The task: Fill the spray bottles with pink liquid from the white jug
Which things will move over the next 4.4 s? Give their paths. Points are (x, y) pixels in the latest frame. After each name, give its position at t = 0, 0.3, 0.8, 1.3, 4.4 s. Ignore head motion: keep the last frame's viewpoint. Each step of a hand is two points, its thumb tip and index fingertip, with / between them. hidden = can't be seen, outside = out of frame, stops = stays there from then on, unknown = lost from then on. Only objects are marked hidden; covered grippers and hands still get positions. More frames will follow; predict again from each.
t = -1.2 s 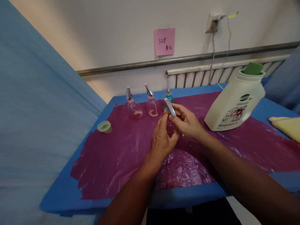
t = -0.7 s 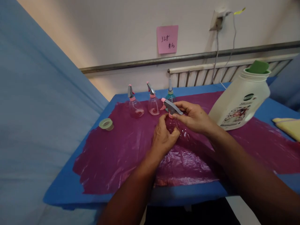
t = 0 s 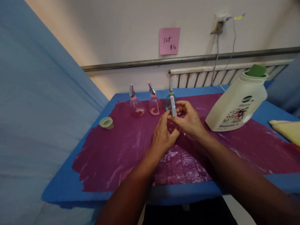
clear pink spray bottle body: (172, 126) (172, 125) (170, 127) (171, 127) (167, 119)
gray and pink spray head: (173, 107) (173, 107) (172, 107) (173, 107) (168, 98)
purple plastic sheet: (177, 144) (177, 144) (177, 144) (177, 144) (165, 140)
left hand: (177, 128)/(171, 110) (178, 127)/(171, 111) (177, 127)/(173, 111) (177, 128)/(172, 110) (120, 105)/(118, 104)
right hand: (168, 116)/(174, 104) (172, 118)/(174, 101) (170, 118)/(175, 103) (171, 119)/(175, 105) (176, 94)/(178, 95)

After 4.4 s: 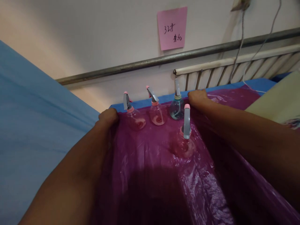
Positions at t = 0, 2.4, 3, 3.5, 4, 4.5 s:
purple plastic sheet: (180, 162) hidden (214, 177) (210, 172) (197, 159) (205, 175)
right hand: (186, 98)/(188, 99) outside outside/(294, 179) outside outside outside

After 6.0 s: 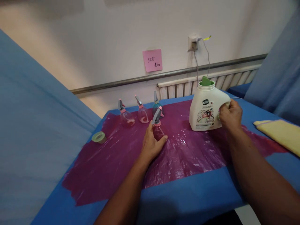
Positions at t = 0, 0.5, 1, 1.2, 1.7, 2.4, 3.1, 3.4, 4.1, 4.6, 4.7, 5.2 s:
clear pink spray bottle body: (158, 133) (157, 132) (153, 133) (153, 136) (153, 136) (153, 136) (153, 136) (153, 136) (154, 136) (157, 137) stops
gray and pink spray head: (157, 116) (157, 116) (157, 116) (157, 116) (157, 116) (157, 116) (157, 116) (157, 116) (153, 120) (157, 122) (156, 122) (164, 113)
white jug with green spout: (208, 108) (205, 111) (204, 114) stops
left hand: (165, 136)/(155, 121) (165, 136)/(154, 121) (162, 136)/(150, 122) (158, 135)/(146, 120) (149, 132)/(149, 144) (141, 131)/(148, 151) (145, 130)/(150, 152) (155, 134)/(149, 130) (165, 138)/(155, 126) stops
right hand: (221, 102)/(220, 102) (216, 106)/(213, 105) (228, 104)/(231, 96) (179, 129)/(174, 126) (158, 126)/(166, 136) (165, 124)/(173, 141) (162, 130)/(171, 146) (163, 126)/(170, 131) (155, 126)/(155, 114) (156, 127)/(160, 108) (155, 126)/(161, 108) (158, 118)/(164, 100)

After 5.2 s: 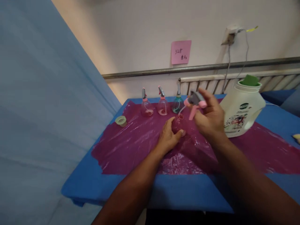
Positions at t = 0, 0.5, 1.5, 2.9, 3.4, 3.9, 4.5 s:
clear pink spray bottle body: (178, 126) (178, 125) (178, 125) (185, 129) (180, 128) (178, 125) (180, 125)
gray and pink spray head: (195, 102) (133, 144) (125, 148) stops
white jug with green spout: (242, 109) (242, 109) (242, 109) (240, 112) (251, 112) (246, 114) (232, 118)
right hand: (188, 107)/(198, 89) (136, 140)/(129, 140) (251, 108)/(255, 99) (250, 114)/(251, 116) (262, 115)/(259, 116) (264, 113)/(260, 115) (241, 106)/(242, 107)

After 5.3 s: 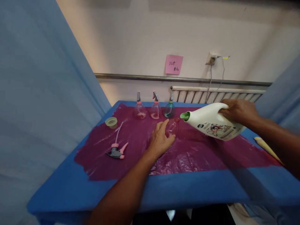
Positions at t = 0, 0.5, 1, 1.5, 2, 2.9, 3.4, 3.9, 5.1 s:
white jug with green spout: (215, 121) (216, 120) (217, 118) (218, 117) (219, 117) (220, 116) stops
right hand: (218, 109)/(222, 108) (220, 108)/(224, 107) (223, 106)/(226, 106) (223, 104)/(227, 104) (223, 104)/(227, 104) (223, 102)/(228, 104) stops

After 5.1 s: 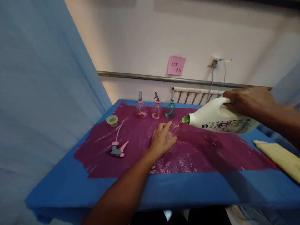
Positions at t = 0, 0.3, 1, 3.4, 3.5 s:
white jug with green spout: (222, 116) (222, 116) (221, 116) (224, 123) (224, 123)
right hand: (225, 103)/(229, 103) (226, 103)/(230, 104) (226, 102)/(229, 103) (131, 152)/(124, 153) (118, 154)/(114, 155)

